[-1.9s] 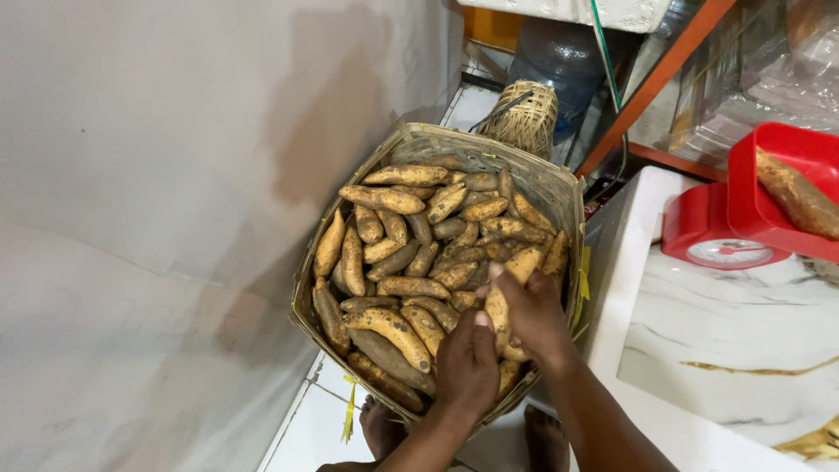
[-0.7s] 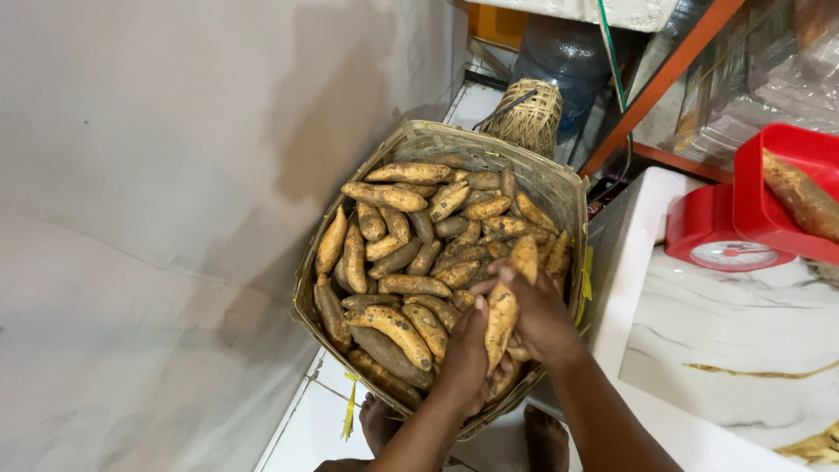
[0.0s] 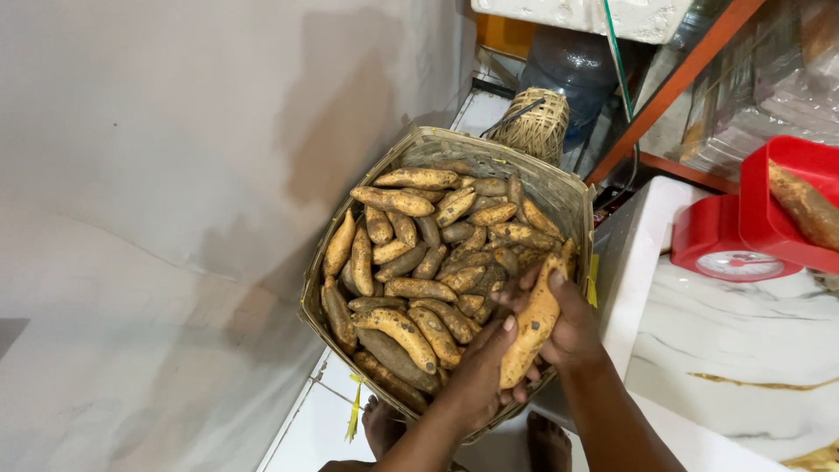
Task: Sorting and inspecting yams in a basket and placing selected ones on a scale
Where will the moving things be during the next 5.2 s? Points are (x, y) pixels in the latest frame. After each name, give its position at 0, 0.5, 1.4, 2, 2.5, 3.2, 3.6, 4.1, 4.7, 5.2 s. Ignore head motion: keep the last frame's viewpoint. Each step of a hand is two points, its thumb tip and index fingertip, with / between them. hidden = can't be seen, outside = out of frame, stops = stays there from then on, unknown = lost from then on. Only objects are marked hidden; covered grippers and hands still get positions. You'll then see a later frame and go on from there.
pale orange yam: (534, 323) (518, 315) (490, 287) (451, 302) (467, 323) outside outside outside outside outside
left hand: (510, 318)/(534, 326) (497, 316)/(519, 322) (454, 292)/(460, 287) (460, 283)/(439, 267) (339, 252)/(351, 267) (387, 257)/(391, 267) (396, 256)/(401, 268) stops
right hand: (548, 276)/(523, 286) (526, 271)/(499, 279) (533, 261)/(514, 278) (464, 360)/(451, 321) (490, 364)/(493, 333) outside outside outside outside (789, 231)/outside

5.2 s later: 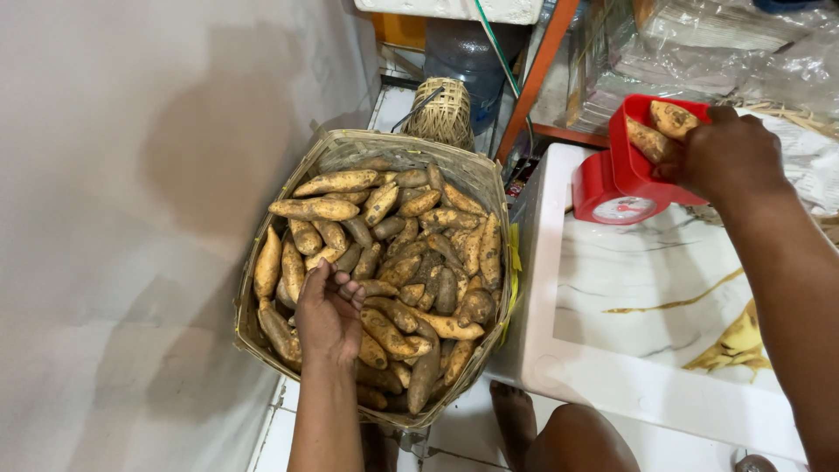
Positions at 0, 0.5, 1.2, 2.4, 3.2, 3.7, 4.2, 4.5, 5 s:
pale orange yam: (683, 125) (680, 128) (684, 105) (695, 110) (657, 133) (671, 138) (669, 134) (668, 137) (672, 142)
dirt-covered brown yam: (655, 146) (655, 149) (679, 141) (457, 295) (466, 296) (465, 300) (474, 299) stops
left hand: (325, 263)/(330, 271) (327, 263)/(331, 270) (333, 262)/(335, 269) (476, 314)/(459, 271) (482, 315)/(464, 270) (480, 319)/(441, 292) (488, 318)/(464, 280) stops
right hand: (653, 172)/(691, 136) (645, 167)/(706, 115) (667, 146)/(716, 100) (685, 131)/(693, 99) (646, 139)/(659, 121) (674, 152)/(679, 131) (677, 162)/(673, 121) (681, 142)/(677, 121) (662, 168)/(675, 126)

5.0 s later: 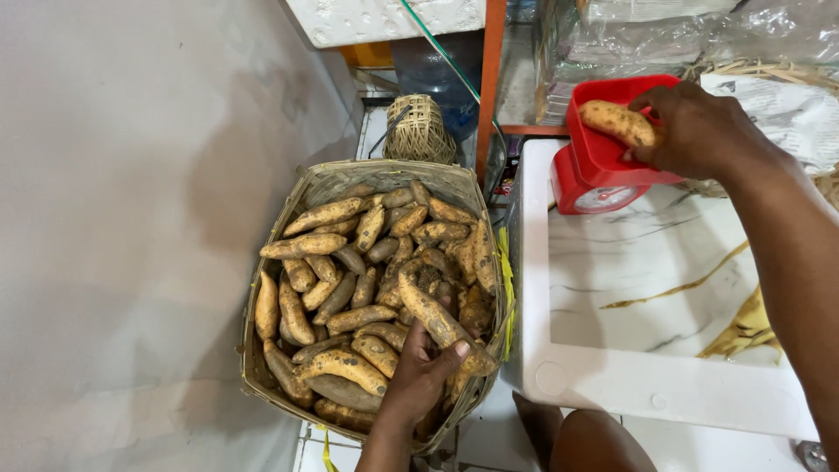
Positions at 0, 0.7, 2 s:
dirt-covered brown yam: (444, 325) (446, 325) (486, 341)
left hand: (465, 340)/(447, 302) (466, 343)/(428, 312) (476, 352)/(478, 327)
right hand: (626, 155)/(636, 108) (643, 142)/(645, 111) (508, 346)/(503, 314)

